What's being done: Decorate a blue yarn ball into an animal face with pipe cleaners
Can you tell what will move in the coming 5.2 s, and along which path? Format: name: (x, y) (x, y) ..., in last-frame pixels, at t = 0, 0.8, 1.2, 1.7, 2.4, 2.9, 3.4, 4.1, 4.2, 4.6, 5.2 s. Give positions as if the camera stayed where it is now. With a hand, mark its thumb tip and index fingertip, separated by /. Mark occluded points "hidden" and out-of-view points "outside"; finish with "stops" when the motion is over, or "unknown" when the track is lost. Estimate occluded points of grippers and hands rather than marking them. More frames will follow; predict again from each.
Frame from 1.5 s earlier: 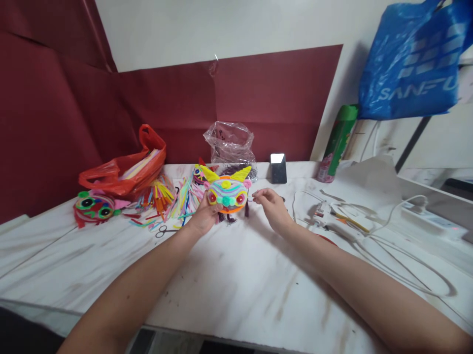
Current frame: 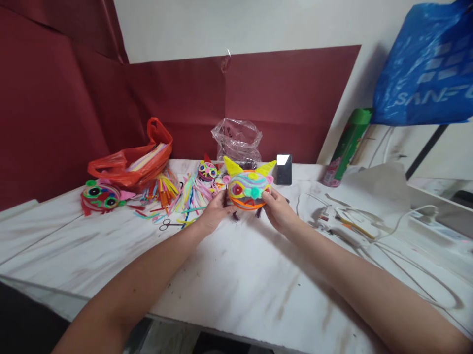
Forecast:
yellow-eared yarn animal head with tassels: (248, 189) (253, 187) (255, 189) (264, 182) (275, 168) (260, 180) (268, 175) (265, 174) (266, 175) (266, 174) (243, 193)
left hand: (239, 207)/(236, 191) (251, 223)/(249, 230) (254, 230)/(250, 237) (253, 239)/(247, 247) (245, 225)/(242, 218) (247, 211)/(247, 223) (247, 217)/(249, 229) (247, 222)/(249, 228) (248, 223)/(249, 229) (238, 209)/(234, 203) (245, 213)/(238, 182)
right hand: (262, 193)/(254, 186) (264, 184)/(258, 189) (270, 181)/(259, 187) (279, 176)/(266, 181) (297, 163)/(278, 166) (277, 173)/(263, 170) (283, 169)/(272, 166) (284, 171)/(270, 174) (285, 171)/(270, 175) (286, 171)/(271, 173) (262, 186)/(248, 189)

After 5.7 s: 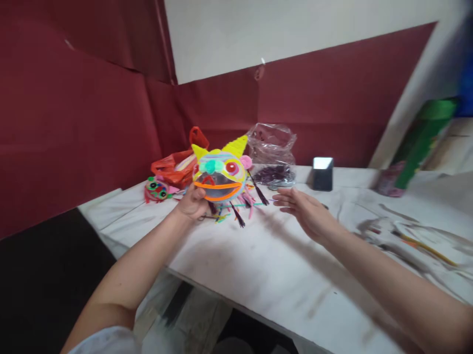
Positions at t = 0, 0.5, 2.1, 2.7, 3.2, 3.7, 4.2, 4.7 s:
yellow-eared yarn animal head with tassels: (220, 176) hidden (139, 202) stops
right hand: (291, 186)/(278, 192) (270, 207)/(267, 212) (263, 225)/(269, 239) (270, 220)/(275, 234) (270, 214)/(271, 223) (268, 216)/(272, 226) (267, 220)/(270, 228) (266, 221)/(271, 233)

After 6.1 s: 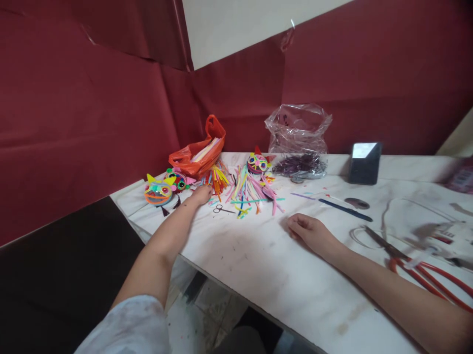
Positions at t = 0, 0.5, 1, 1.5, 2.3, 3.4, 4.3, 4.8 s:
short yellow pipe cleaner piece: hidden hidden hidden hidden (291, 217) (290, 215) (289, 227) (283, 233)
short teal pipe cleaner piece: hidden hidden hidden hidden (285, 209) (277, 205) (268, 219) (268, 219)
left hand: (215, 192)/(213, 188) (202, 194)/(199, 193) unknown
right hand: (285, 223)/(290, 230) (285, 223)/(290, 231) (284, 224)/(290, 231) (283, 223)/(288, 229) (292, 210)/(292, 218) (296, 208)/(297, 218) (289, 218)/(291, 221) (295, 208)/(302, 222)

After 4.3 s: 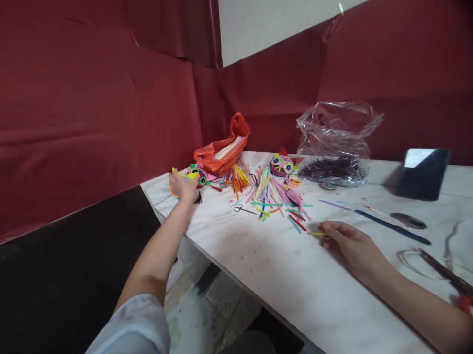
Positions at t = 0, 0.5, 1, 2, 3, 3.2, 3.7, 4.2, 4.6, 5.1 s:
yellow-eared yarn animal head with tassels: hidden hidden (358, 196) (356, 226) (343, 229) (341, 230) (344, 227) (346, 223) (367, 187) (346, 166)
short yellow pipe cleaner piece: (319, 234) (307, 234) stops
right hand: (320, 225)/(321, 228) (328, 215)/(335, 231) (369, 218)/(366, 193) (390, 230)/(374, 218) (367, 237)/(360, 217) (366, 239)/(359, 213) (369, 232)/(360, 216) (366, 233)/(369, 209) (390, 188)/(388, 178) (355, 165)/(356, 165)

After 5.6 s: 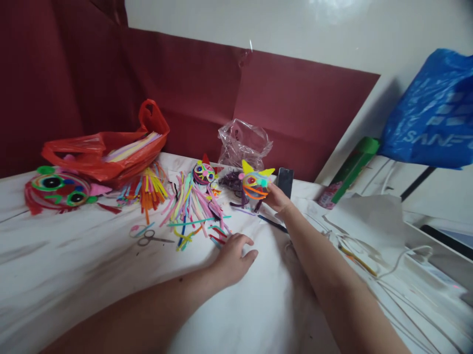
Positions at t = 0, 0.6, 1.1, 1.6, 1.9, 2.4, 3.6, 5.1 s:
white hot glue gun: (336, 244) (336, 244) (336, 244) (336, 244) (336, 244) outside (320, 227) (320, 227)
left hand: (255, 252)/(254, 248) (254, 253)/(253, 251) (247, 236)/(246, 231) (230, 221)/(226, 227) (238, 225)/(233, 232) (244, 231)/(239, 237) (181, 207)/(182, 212) (202, 232)/(203, 236)
right hand: (265, 182)/(260, 183) (261, 185)/(262, 184) (275, 185)/(268, 197) (288, 249)/(287, 254) (339, 259)/(343, 255) outside (339, 214)/(350, 229) (272, 243)/(281, 255)

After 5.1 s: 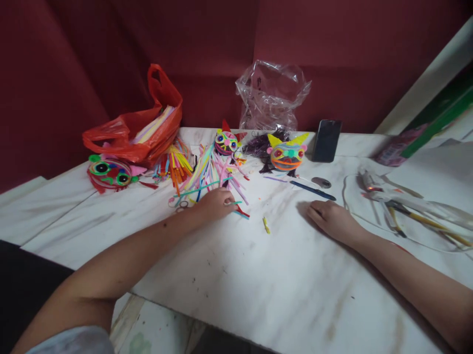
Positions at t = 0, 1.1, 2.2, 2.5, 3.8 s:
short teal pipe cleaner piece: (241, 214) (241, 214) (255, 222) (256, 218) (250, 209)
left hand: (229, 201)/(231, 204) (237, 199)/(234, 201) (245, 224)/(243, 225) (246, 221)/(244, 223) (237, 209)/(232, 214)
right hand: (306, 209)/(317, 220) (303, 211)/(308, 218) (255, 224)/(265, 234) (258, 221)/(261, 229) (261, 210)/(266, 218)

